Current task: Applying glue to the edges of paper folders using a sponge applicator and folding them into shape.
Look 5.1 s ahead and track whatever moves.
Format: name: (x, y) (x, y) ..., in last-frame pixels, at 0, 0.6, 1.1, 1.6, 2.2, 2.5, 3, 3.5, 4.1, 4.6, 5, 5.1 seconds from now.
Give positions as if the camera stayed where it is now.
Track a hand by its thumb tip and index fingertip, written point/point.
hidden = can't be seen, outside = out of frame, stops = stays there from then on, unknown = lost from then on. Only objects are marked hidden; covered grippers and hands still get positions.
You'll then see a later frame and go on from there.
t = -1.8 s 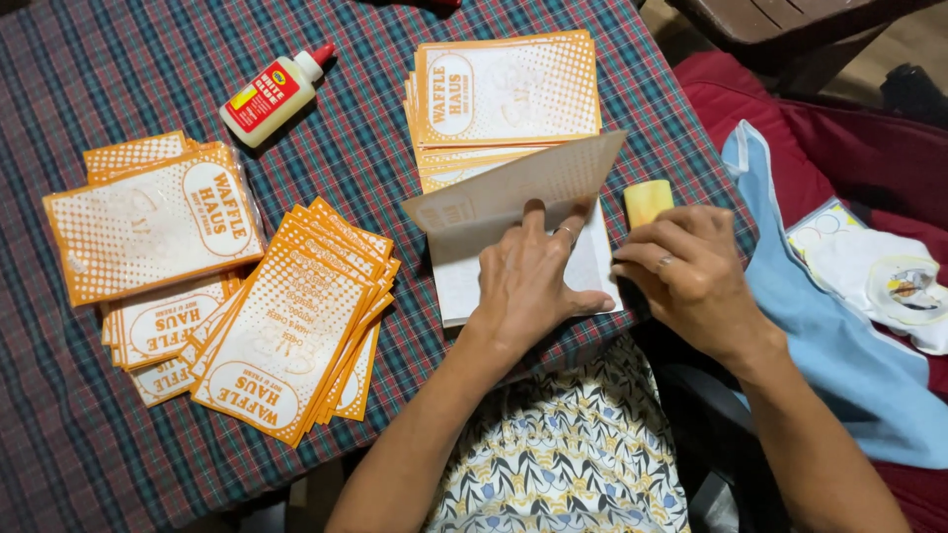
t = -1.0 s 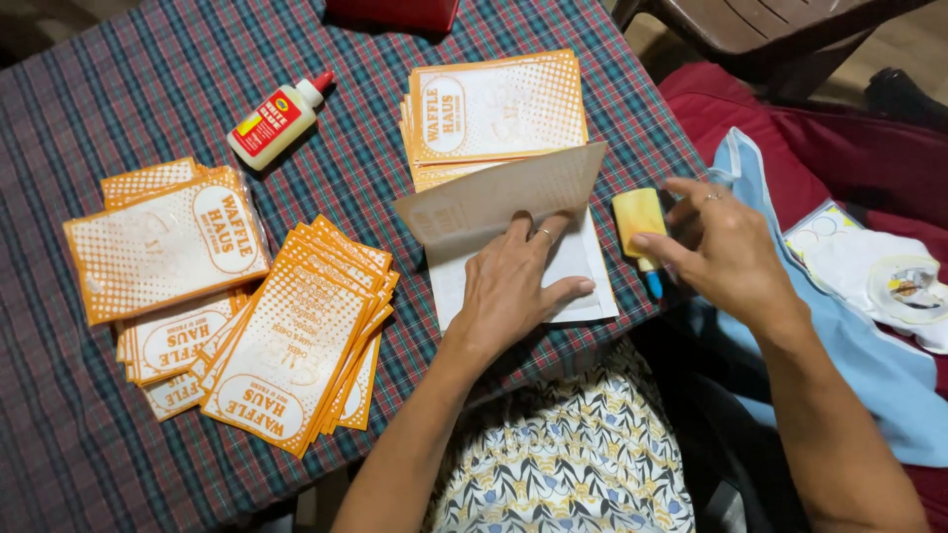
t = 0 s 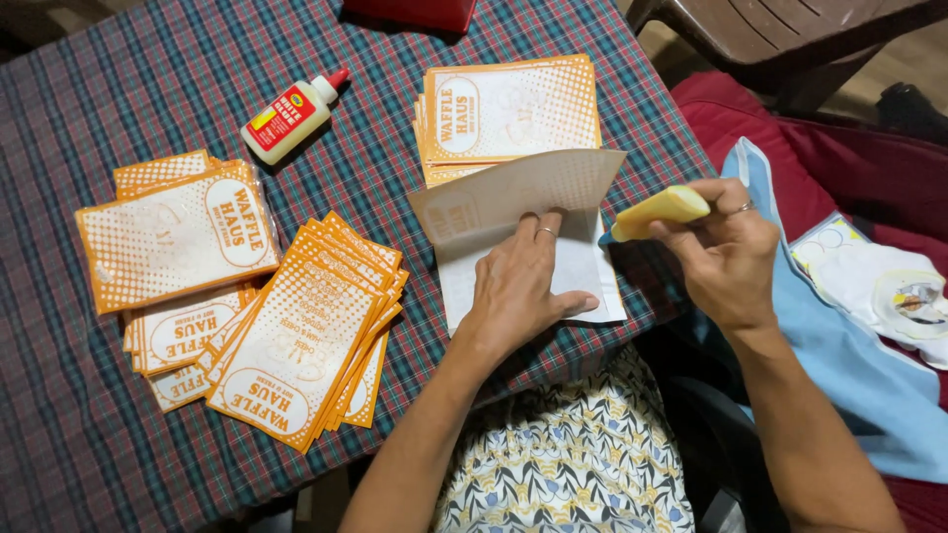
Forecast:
yellow glue bottle with blue nozzle: (656, 215) (663, 239) (692, 276) (629, 295) (480, 323) (647, 264) (664, 258) (633, 248) stops
orange and white Waffle Haus paper folder: (523, 243) (523, 245) (523, 243) (521, 241) (522, 223) (524, 242) (531, 272) stops
left hand: (596, 303)/(559, 216) (599, 345)/(558, 213) (589, 310)/(535, 272) (551, 307)/(546, 258) (546, 250)/(562, 226) (564, 284)/(572, 274) (501, 341)/(508, 333) (468, 341)/(493, 321) (495, 344)/(495, 329) (538, 302)/(521, 309) (503, 288)/(523, 226) (460, 303)/(472, 234)
right hand: (655, 220)/(678, 196) (664, 242)/(679, 222) (693, 288)/(720, 257) (634, 302)/(650, 280) (497, 324)/(501, 305) (676, 254)/(693, 214) (675, 243)/(685, 200) (609, 319)/(599, 305) (606, 299)/(594, 275) (618, 312)/(586, 213) (612, 311)/(584, 216) (620, 311)/(584, 218)

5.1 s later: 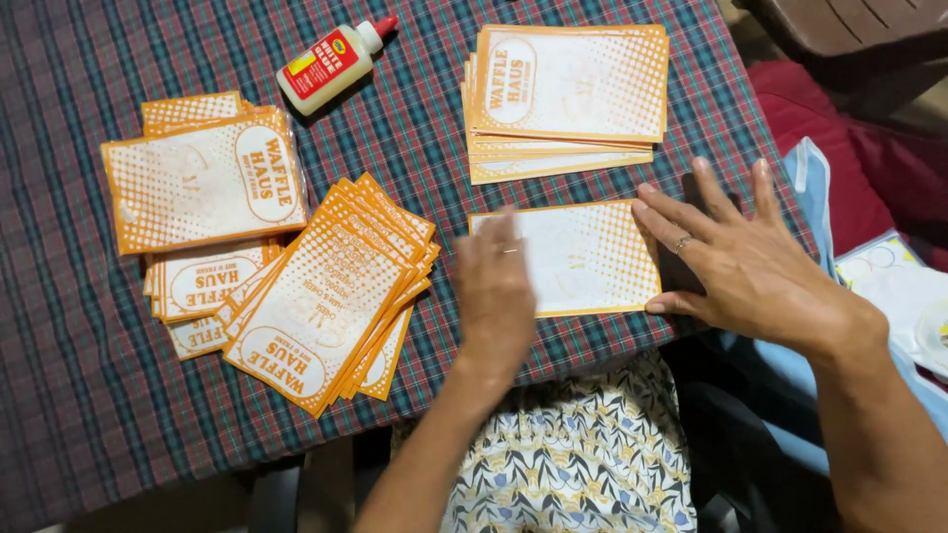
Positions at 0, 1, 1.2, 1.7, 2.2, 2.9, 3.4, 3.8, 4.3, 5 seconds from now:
yellow glue bottle with blue nozzle: (725, 248) (725, 248) (725, 248) (725, 248) (725, 248) (725, 248) (729, 250) (786, 217) (734, 194) (727, 279)
orange and white Waffle Haus paper folder: (564, 259) (493, 304) (349, 304) (321, 293) stops
orange and white Waffle Haus paper folder: (570, 83) (559, 116) (564, 207) (552, 245) (559, 235) (564, 236) (560, 242) (566, 232) stops
left hand: (488, 280)/(510, 209) (409, 351)/(423, 314) (314, 301)/(299, 267) (528, 295)/(548, 268) (554, 270)/(535, 271) (558, 245)/(549, 228) (617, 267)/(606, 260) (628, 260)/(609, 208) (624, 297)/(593, 236) (621, 295)/(579, 274)
right hand: (658, 308)/(636, 204) (661, 171)/(616, 139) (681, 269)/(620, 229) (661, 287)/(648, 253) (717, 285)/(688, 289) (662, 281)/(622, 272) (707, 266)/(742, 256) (747, 226)/(793, 199) (708, 200)/(738, 180) (708, 288)/(729, 259)

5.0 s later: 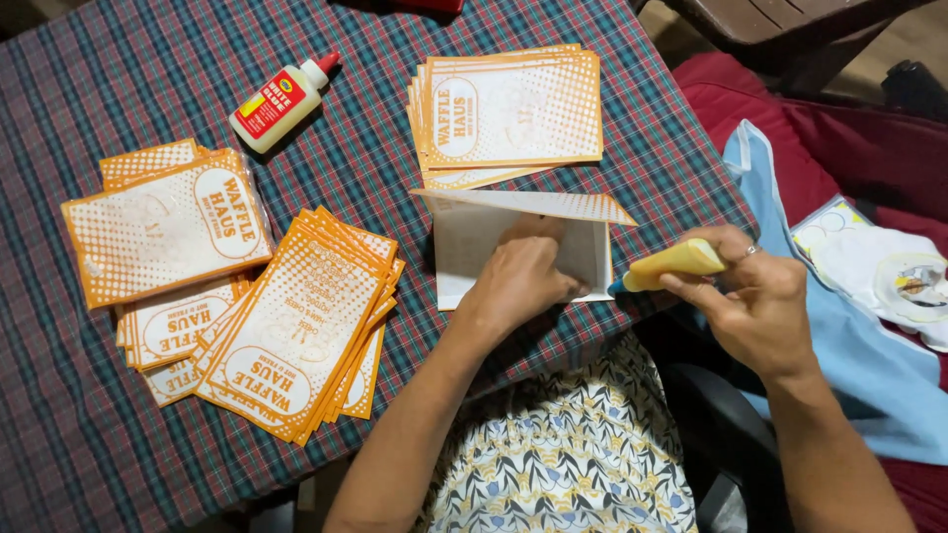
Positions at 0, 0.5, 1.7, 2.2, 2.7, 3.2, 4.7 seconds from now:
yellow glue bottle with blue nozzle: (670, 266) (563, 300) (668, 262) (661, 255) stops
orange and white Waffle Haus paper folder: (524, 241) (519, 238) (527, 261) (526, 260) (526, 260) (523, 263) (304, 319)
orange and white Waffle Haus paper folder: (514, 110) (514, 110) (514, 110) (514, 110) (514, 110) (514, 110) (526, 267)
left hand: (588, 294)/(547, 279) (553, 247)/(551, 229) (503, 317)/(510, 301) (495, 315)/(505, 305) (506, 328)/(507, 307) (571, 243)/(575, 205) (259, 310)/(232, 281)
right hand: (665, 276)/(680, 247) (566, 303)/(571, 283) (675, 250)/(681, 204) (607, 313)/(598, 302) (600, 295)/(602, 283) (611, 304)/(592, 212) (602, 322)/(558, 300)

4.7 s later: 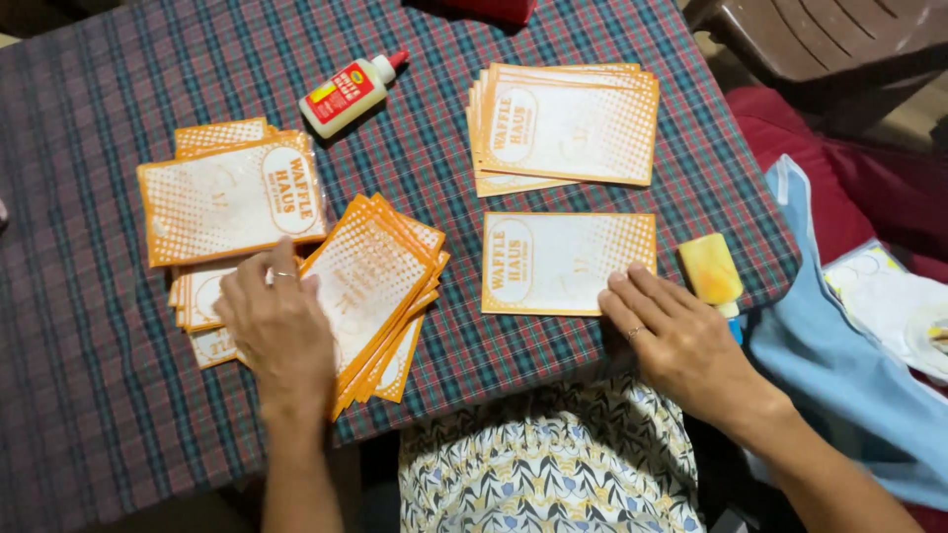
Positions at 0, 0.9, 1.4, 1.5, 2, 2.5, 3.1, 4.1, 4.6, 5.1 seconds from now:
yellow glue bottle with blue nozzle: (713, 275) (713, 275) (713, 275) (713, 275) (705, 260) (724, 226) (716, 201) (658, 305) (533, 308) (724, 277)
left hand: (308, 278)/(289, 247) (558, 305)/(572, 293) (567, 283)/(551, 287) (561, 279)/(543, 280) (580, 298)/(587, 294) (608, 276)/(594, 232) (629, 293)/(610, 216) (595, 264)/(582, 260) (594, 240)/(584, 257) (604, 359)/(610, 359)
right hand: (639, 323)/(598, 298) (718, 276)/(712, 261) (720, 295)/(672, 289) (694, 291)/(645, 288) (703, 267)/(713, 213) (714, 240)/(745, 212) (698, 207)/(730, 193) (647, 314)/(660, 293) (527, 313)/(533, 290) (720, 267)/(732, 239)

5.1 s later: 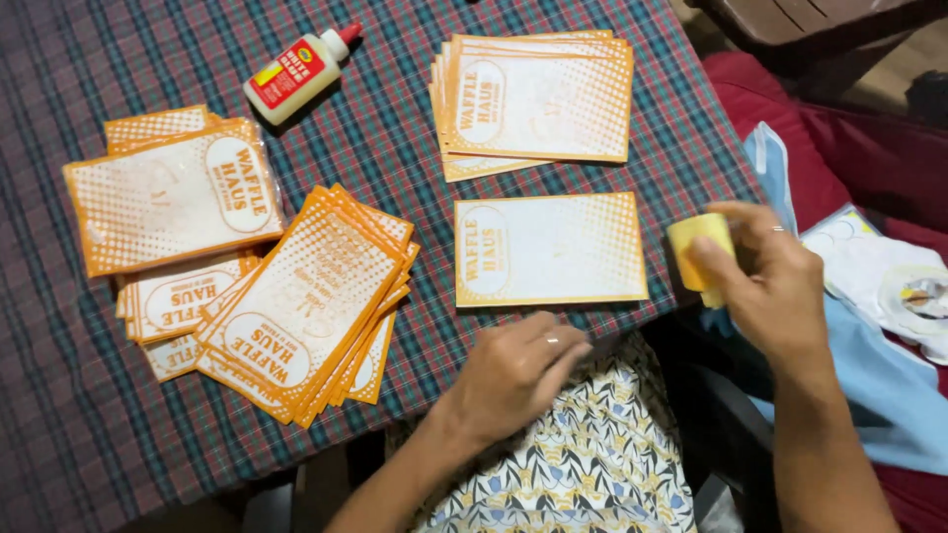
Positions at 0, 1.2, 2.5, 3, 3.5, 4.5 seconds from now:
orange and white Waffle Haus paper folder: (550, 250) (550, 255) (513, 360) (297, 301) stops
orange and white Waffle Haus paper folder: (539, 104) (539, 104) (542, 113) (541, 251) (545, 250) (548, 244)
left hand: (583, 345)/(589, 345) (542, 330)/(523, 303) (449, 336)/(468, 307) (471, 288)/(465, 268) (545, 307)/(542, 279) (588, 295)/(567, 287)
right hand: (698, 242)/(709, 212) (634, 308)/(619, 206) (639, 173)/(586, 142) (610, 305)/(575, 279) (688, 285)/(674, 255) (640, 284)/(619, 284)

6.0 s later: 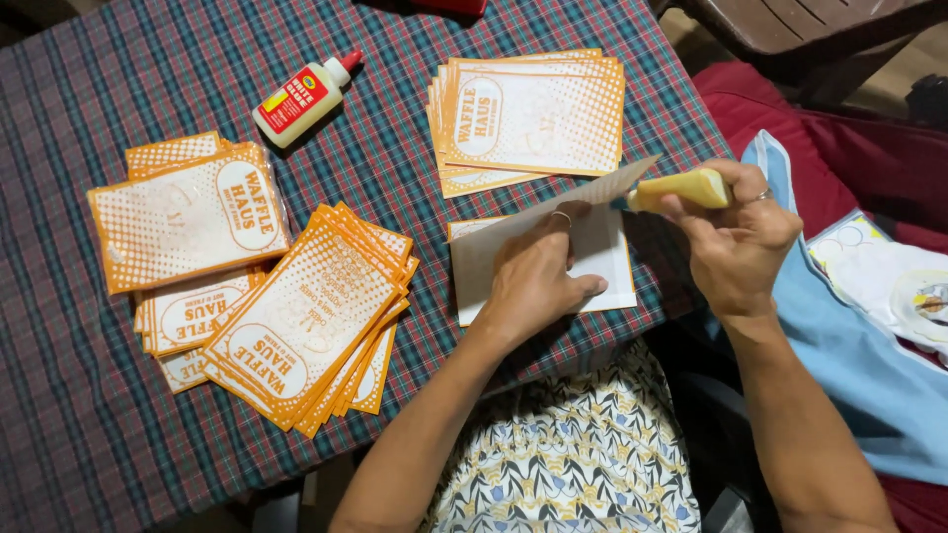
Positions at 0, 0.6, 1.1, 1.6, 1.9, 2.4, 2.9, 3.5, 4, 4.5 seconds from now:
yellow glue bottle with blue nozzle: (677, 192) (691, 271) (591, 304) (537, 313) (712, 261) (691, 253) (687, 276) stops
orange and white Waffle Haus paper folder: (542, 247) (540, 248) (539, 249) (540, 248) (546, 264) (543, 264) (543, 266) (542, 270) (562, 357) (323, 308)
orange and white Waffle Haus paper folder: (535, 117) (535, 117) (535, 117) (535, 117) (535, 117) (535, 117) (535, 117) (535, 117) (537, 121) (540, 268)
left hand: (606, 282)/(584, 206) (604, 280)/(585, 207) (585, 248)/(581, 220) (577, 248)/(583, 225) (601, 369)/(602, 363) (506, 320)/(516, 306) (517, 314)/(515, 301) (582, 310)/(471, 224) (534, 394)/(570, 333) (331, 302)/(283, 273)
right hand: (668, 192)/(698, 176) (688, 275)/(703, 267) (584, 306)/(594, 283) (532, 320)/(548, 289) (715, 244)/(746, 220) (697, 236)/(712, 194) (612, 307)/(601, 219) (616, 316)/(603, 217) (602, 182)/(572, 155) (619, 320)/(580, 297)

